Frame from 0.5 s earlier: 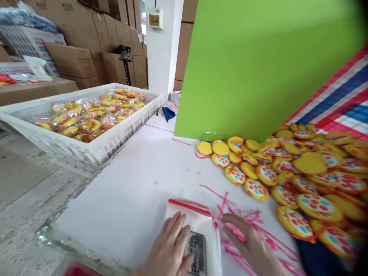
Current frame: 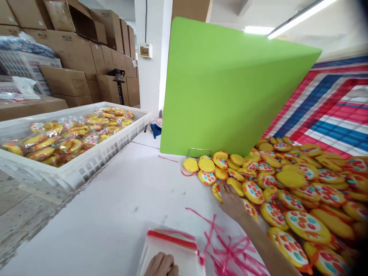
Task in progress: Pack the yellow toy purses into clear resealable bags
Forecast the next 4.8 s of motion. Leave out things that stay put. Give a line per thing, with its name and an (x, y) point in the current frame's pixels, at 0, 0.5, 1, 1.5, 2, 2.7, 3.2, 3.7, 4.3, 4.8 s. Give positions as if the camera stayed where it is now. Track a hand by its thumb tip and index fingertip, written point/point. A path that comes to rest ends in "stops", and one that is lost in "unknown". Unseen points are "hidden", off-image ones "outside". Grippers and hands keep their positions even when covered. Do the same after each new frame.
yellow toy purse: (220, 192) (206, 203) (195, 219) (194, 232) (203, 267) (180, 246) (181, 256) outside outside outside
clear resealable bag: (173, 255) (173, 255) outside outside outside outside outside outside outside outside
right hand: (224, 200)/(219, 186) (208, 210)/(208, 196) (203, 211)/(199, 206) (203, 234)/(203, 219) (216, 262)/(212, 238) (191, 253)/(194, 229) (197, 259)/(194, 230) (178, 252)/(174, 253) (246, 251)/(247, 254) (209, 257)/(206, 251)

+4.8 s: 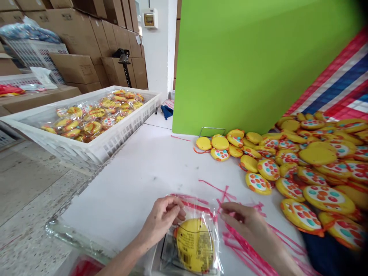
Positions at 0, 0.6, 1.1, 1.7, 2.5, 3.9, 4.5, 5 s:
yellow toy purse: (195, 245) (197, 246) (107, 92) hidden hidden hidden hidden hidden
clear resealable bag: (193, 238) (195, 240) (107, 87) hidden hidden hidden hidden hidden
yellow toy purse: (258, 183) (258, 183) (255, 181) (219, 187) hidden (195, 253) (193, 250) (195, 244)
clear resealable bag: hidden hidden (196, 223) (191, 229) (190, 233) (188, 240) (192, 240) (193, 241)
left hand: (183, 204)/(185, 210) (179, 209)/(175, 216) (142, 158)/(142, 150) (189, 228)/(191, 233) (190, 221)/(194, 229) (188, 213)/(188, 221) (184, 214)/(189, 221) (184, 209)/(184, 215)
right hand: (222, 213)/(219, 210) (226, 226)/(220, 231) (255, 188)/(254, 176) (225, 194)/(221, 183) unknown

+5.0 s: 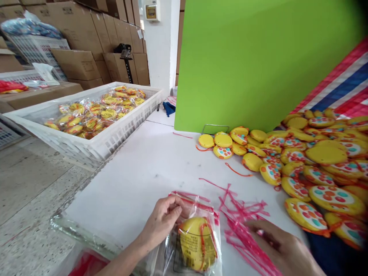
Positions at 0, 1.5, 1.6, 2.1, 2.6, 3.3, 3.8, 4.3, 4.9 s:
yellow toy purse: (306, 215) (301, 207) (291, 194) (226, 136) (208, 183) (206, 194) (203, 212) (195, 253) (194, 255)
clear resealable bag: hidden (194, 227) (194, 227) (194, 220) (193, 222) (193, 234) (183, 240) (188, 240) (191, 242)
left hand: (186, 207)/(186, 213) (189, 228)/(195, 216) (187, 228)/(195, 221) (193, 219)/(193, 223) (187, 231)/(195, 212) (194, 222)/(197, 225) (173, 205)/(175, 209) (183, 207)/(186, 216) (183, 216)/(187, 226)
right hand: (248, 233)/(244, 229) (299, 204)/(296, 197) (292, 194)/(288, 190) (226, 137)/(227, 127) (210, 180)/(210, 174) (213, 200)/(209, 190) (211, 215)/(209, 205) (196, 225)/(200, 238) (207, 208)/(205, 212)

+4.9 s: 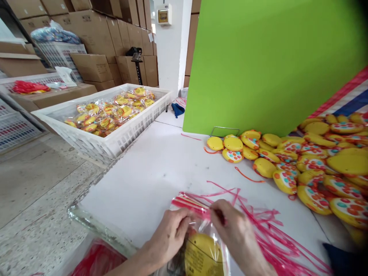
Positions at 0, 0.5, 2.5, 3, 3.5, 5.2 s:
yellow toy purse: (285, 182) (285, 182) (290, 173) (219, 193) (220, 204) hidden
clear resealable bag: hidden hidden (210, 223) (210, 223) (210, 223) (201, 241)
left hand: (192, 217)/(195, 227) (190, 212)/(193, 218) unknown
right hand: (216, 211)/(214, 215) (266, 248)/(261, 241) (282, 177)/(302, 163) (262, 220)/(255, 204) unknown

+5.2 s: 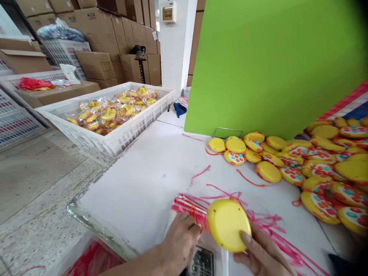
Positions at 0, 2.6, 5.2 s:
clear resealable bag: (198, 245) (203, 258) hidden
yellow toy purse: (269, 172) (269, 172) (219, 183)
left hand: (200, 232)/(204, 238) (196, 223)/(195, 229) (196, 233)/(204, 229)

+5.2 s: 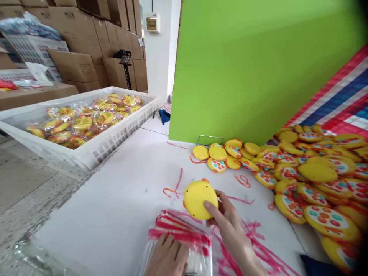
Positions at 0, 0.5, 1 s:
yellow toy purse: (201, 200) (195, 223) (188, 248)
clear resealable bag: (181, 255) (173, 255) outside
left hand: (181, 256)/(189, 249) (179, 260)/(185, 255) (178, 265)/(177, 270)

